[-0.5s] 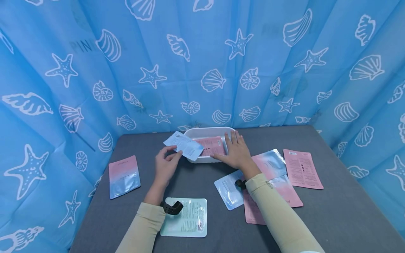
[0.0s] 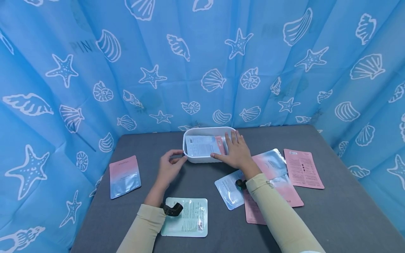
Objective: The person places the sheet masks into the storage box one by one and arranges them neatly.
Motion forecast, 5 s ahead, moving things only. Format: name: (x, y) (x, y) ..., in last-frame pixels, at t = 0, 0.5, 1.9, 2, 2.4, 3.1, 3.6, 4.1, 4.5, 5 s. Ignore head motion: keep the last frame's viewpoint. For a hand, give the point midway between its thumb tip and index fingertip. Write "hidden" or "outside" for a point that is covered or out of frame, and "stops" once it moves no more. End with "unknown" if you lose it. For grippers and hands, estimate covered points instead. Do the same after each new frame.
left hand: (189, 154) (186, 154) (135, 156) (132, 157) (124, 162) (120, 169) (121, 170) (123, 173) (125, 176) (127, 177)

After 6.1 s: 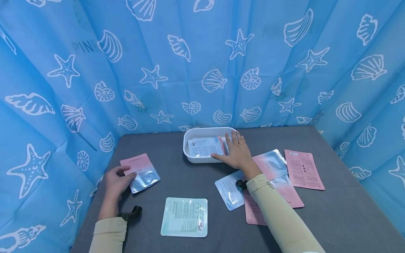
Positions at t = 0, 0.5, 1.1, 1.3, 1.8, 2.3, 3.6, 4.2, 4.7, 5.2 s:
pink and blue gradient mask packet: (140, 173) (147, 169) (155, 162) (159, 160) (164, 156) (167, 155) (174, 154) (181, 148) (189, 146) (200, 146)
left hand: (136, 171) (142, 164) (151, 156) (154, 154) (159, 150) (161, 149) (170, 149) (180, 151) (190, 157) (194, 157)

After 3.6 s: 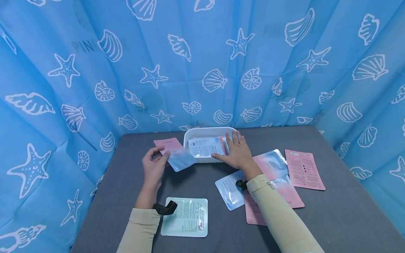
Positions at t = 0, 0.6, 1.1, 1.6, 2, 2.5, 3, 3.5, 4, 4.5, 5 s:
pink and blue gradient mask packet: (175, 154) (182, 148) (189, 146) (201, 146) (206, 147) stops
left hand: (170, 149) (180, 151) (190, 157) (195, 157) (195, 159) (197, 169) (199, 180) (200, 193) (200, 200) (201, 204) (200, 206)

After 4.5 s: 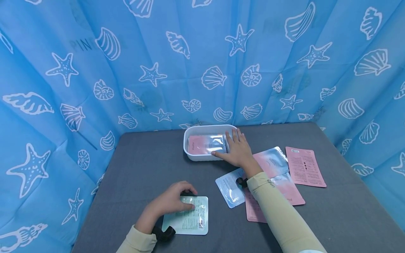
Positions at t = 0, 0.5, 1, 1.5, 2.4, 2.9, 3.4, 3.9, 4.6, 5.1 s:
mint green sheet mask packet: (185, 215) (185, 215) (185, 215) (186, 215) (185, 216) (184, 214) (183, 208) (180, 197) (180, 178) (181, 167)
left hand: (201, 202) (200, 205) (199, 206) (198, 208) (196, 208) (195, 205) (194, 196) (189, 186) (183, 171) (181, 160)

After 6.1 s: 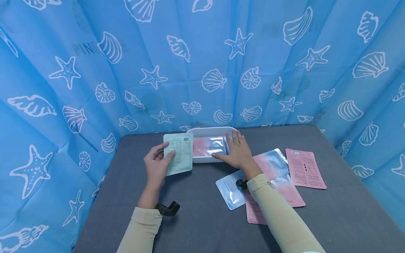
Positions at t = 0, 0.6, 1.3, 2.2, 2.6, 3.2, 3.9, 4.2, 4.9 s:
mint green sheet mask packet: (178, 153) (175, 149) (175, 148) (189, 144) (195, 145) (204, 146) stops
left hand: (175, 147) (171, 143) (170, 143) (190, 151) (187, 151) (195, 155) (191, 153) (191, 150) (198, 145)

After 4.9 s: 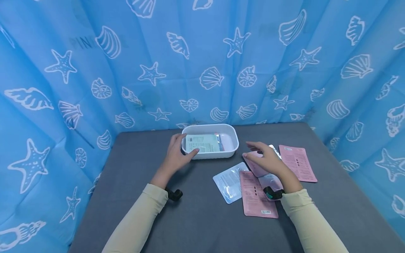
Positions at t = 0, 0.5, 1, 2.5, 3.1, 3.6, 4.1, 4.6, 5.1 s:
left hand: (196, 141) (201, 136) (204, 136) unknown
right hand: (250, 148) (276, 163) (319, 167) (311, 161) (308, 160) (304, 160) (303, 159) (305, 160) (310, 158)

